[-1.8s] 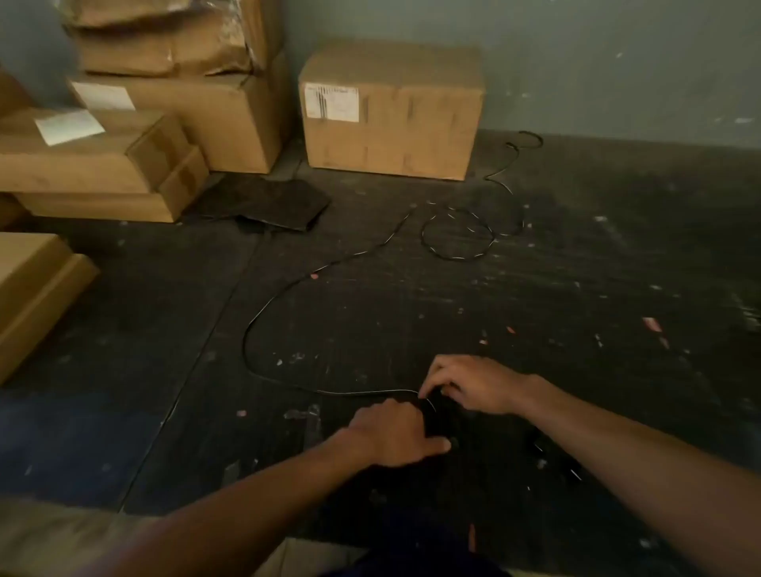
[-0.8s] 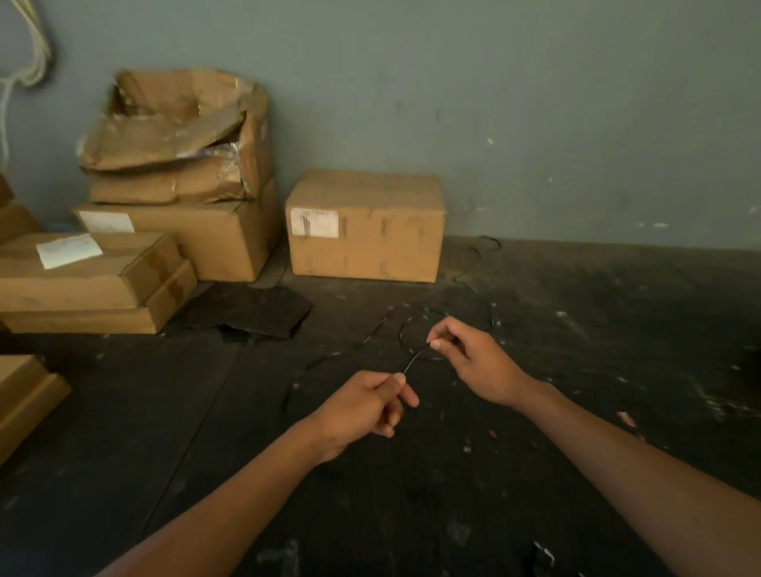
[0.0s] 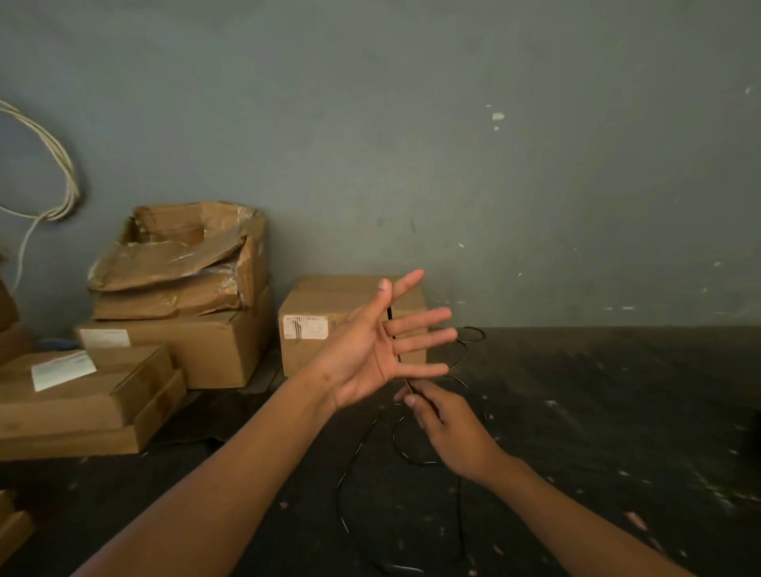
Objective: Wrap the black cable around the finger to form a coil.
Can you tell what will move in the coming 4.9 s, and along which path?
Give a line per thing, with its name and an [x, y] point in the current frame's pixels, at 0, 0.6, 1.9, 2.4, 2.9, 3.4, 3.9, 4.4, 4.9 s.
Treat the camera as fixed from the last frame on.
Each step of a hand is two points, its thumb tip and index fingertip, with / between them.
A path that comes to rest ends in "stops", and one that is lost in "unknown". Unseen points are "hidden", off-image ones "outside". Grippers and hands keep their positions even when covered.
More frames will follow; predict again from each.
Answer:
black cable: [398, 440] [418, 448] [402, 392] [368, 363] [383, 365] [387, 366] [374, 327] [364, 340] [383, 379]
left hand: [394, 282]/[427, 275] [382, 317]/[405, 315] [405, 286]/[450, 275] [351, 278]/[383, 263] [393, 324]/[427, 327] [397, 339]/[439, 338] [374, 285]/[417, 269] [360, 290]/[394, 277] [388, 340]/[418, 336]
right hand: [408, 395]/[395, 400] [390, 361]/[384, 379] [399, 402]/[386, 412] [384, 395]/[374, 401] [396, 354]/[405, 345] [428, 298]/[423, 306] [397, 405]/[383, 403] [360, 439]/[363, 446] [402, 345]/[421, 341]

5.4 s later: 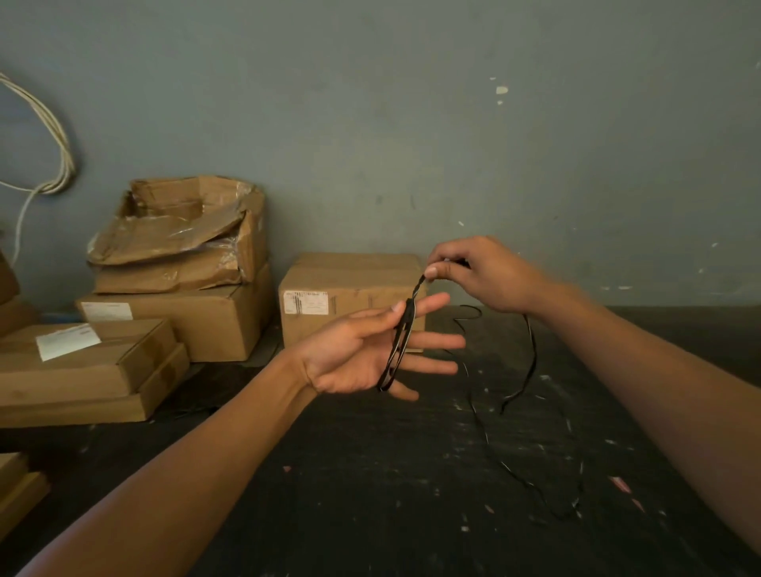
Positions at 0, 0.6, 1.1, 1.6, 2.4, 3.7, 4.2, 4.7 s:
black cable: [397, 345] [374, 284] [360, 311] [386, 346] [391, 305] [393, 345] [397, 330] [369, 286]
left hand: [409, 310]/[449, 303] [376, 242]/[416, 226] [355, 272]/[384, 262] [397, 314]/[425, 309] [394, 268]/[441, 253] [406, 308]/[441, 306] [410, 294]/[459, 286] [365, 247]/[404, 233]
right hand: [424, 269]/[422, 278] [370, 392]/[358, 398] [363, 362]/[374, 384] [402, 280]/[408, 285] [414, 353]/[396, 355] [414, 285]/[426, 277] [427, 318]/[417, 323] [368, 426]/[359, 424]

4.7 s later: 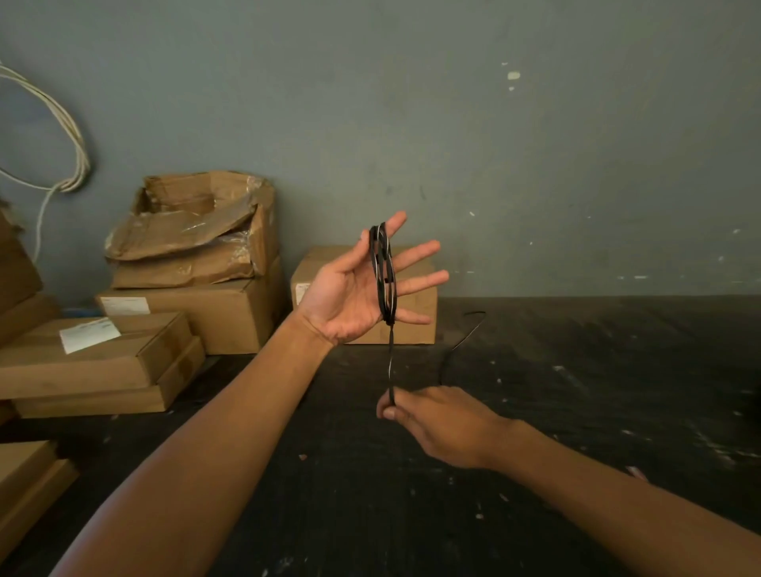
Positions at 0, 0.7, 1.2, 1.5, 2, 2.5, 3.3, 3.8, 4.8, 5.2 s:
black cable: [384, 275] [389, 323] [401, 344] [403, 340] [390, 296] [382, 315] [406, 345] [411, 308] [387, 323] [402, 344]
left hand: [380, 236]/[418, 221] [390, 289]/[419, 285] [415, 311]/[451, 306] [417, 303]/[463, 295] [388, 255]/[433, 241] [379, 274]/[412, 265] [419, 310]/[454, 309] [420, 270]/[472, 261] [386, 285]/[414, 283] [412, 307]/[445, 304]
right hand: [385, 413]/[375, 412] [410, 271]/[428, 288] [426, 259]/[436, 265] [431, 281]/[429, 305] [392, 395]/[377, 394] [391, 361]/[403, 378] [427, 280]/[433, 286] [416, 354]/[397, 353] [414, 277]/[424, 312] [425, 260]/[442, 268]

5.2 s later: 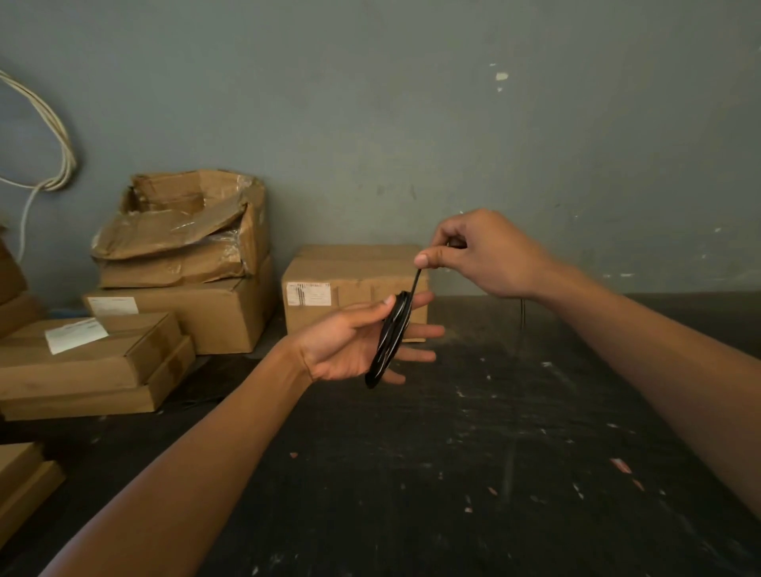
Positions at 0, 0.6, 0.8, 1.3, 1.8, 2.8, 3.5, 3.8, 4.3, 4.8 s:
black cable: [389, 339] [400, 327] [399, 311] [374, 293] [391, 325] [413, 324] [388, 264] [377, 282] [406, 314] [415, 324]
left hand: [399, 303]/[431, 300] [412, 290]/[460, 281] [404, 270]/[449, 261] [368, 254]/[400, 243] [387, 290]/[416, 288] [427, 284]/[479, 283] [374, 224]/[409, 210] [360, 245]/[389, 233] [396, 278]/[424, 269] [407, 282]/[442, 275]
right hand: [410, 256]/[427, 264] [431, 339]/[430, 357] [409, 365]/[405, 391] [378, 390]/[373, 412] [407, 296]/[422, 315] [449, 281]/[437, 279] [395, 365]/[377, 353] [408, 349]/[407, 338] [412, 309]/[417, 312] [415, 319]/[432, 312]

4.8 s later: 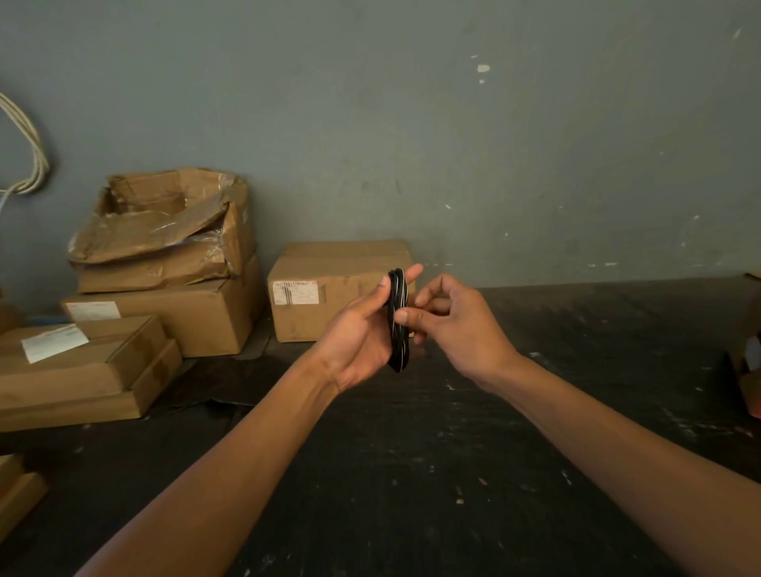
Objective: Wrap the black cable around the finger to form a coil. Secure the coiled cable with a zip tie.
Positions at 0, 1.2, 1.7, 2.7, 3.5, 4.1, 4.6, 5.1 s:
black cable: [398, 320] [433, 331] [433, 384] [447, 511] [420, 534] [437, 516] [440, 506] [424, 481]
black tie strap with metal buckle: hidden hidden outside outside [446, 446] [445, 456] [446, 449] [430, 431]
left hand: [389, 278]/[424, 269] [418, 351]/[423, 314] [428, 374]/[434, 358] [437, 481]/[449, 473] [437, 465]/[444, 471] [434, 442]/[443, 462] [438, 438]/[442, 454] [420, 420]/[422, 436]
right hand: [398, 314]/[414, 307] [426, 328]/[430, 332] [433, 362]/[448, 377] outside [457, 468]/[445, 445] [458, 453]/[444, 440] [455, 445]/[448, 445] [454, 427]/[450, 429]

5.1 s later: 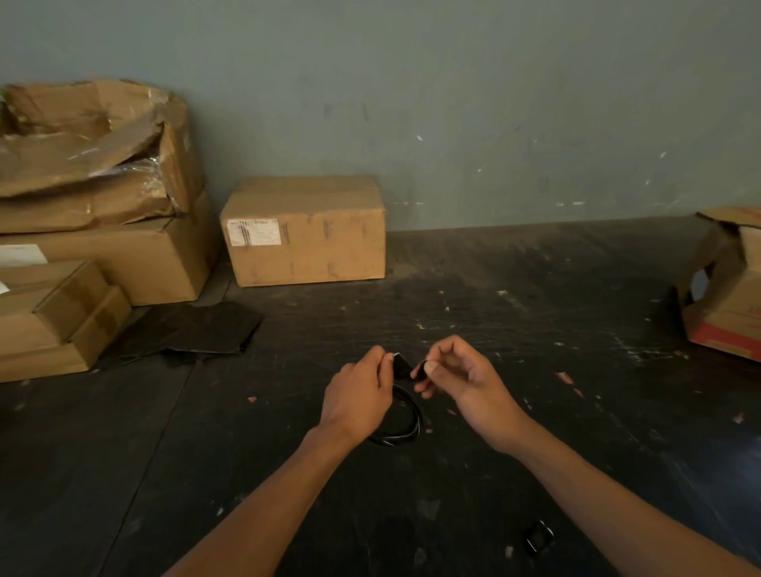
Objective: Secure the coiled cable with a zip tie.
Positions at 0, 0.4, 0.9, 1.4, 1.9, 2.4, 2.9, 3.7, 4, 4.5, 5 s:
black cable: [396, 416] [403, 415] [386, 390] [409, 367] [425, 387] [420, 389] [418, 393] [416, 433] [409, 427] [420, 431] [422, 432]
black tie strap with metal buckle: [404, 368] [419, 376] [428, 378] [413, 404] [424, 410] [413, 365] [414, 367] [420, 402] [407, 389] [420, 385] [427, 392]
left hand: [392, 358]/[395, 374] [404, 364]/[405, 370] [373, 343]/[374, 341] [387, 336]/[386, 326] [413, 359]/[411, 351] [401, 356]/[400, 352] [405, 357]/[409, 372] [414, 388]/[418, 400] [398, 373]/[406, 388] [418, 383]/[422, 401] [420, 377]/[424, 388]
right hand: [428, 363]/[423, 365] [423, 373]/[410, 376] [428, 376]/[428, 369] [403, 390]/[402, 379] [414, 391]/[413, 388] [414, 390]/[431, 382] [416, 390]/[431, 378] [429, 386]/[421, 378] [428, 424]/[408, 394] [422, 395]/[421, 391] [425, 389]/[428, 388]

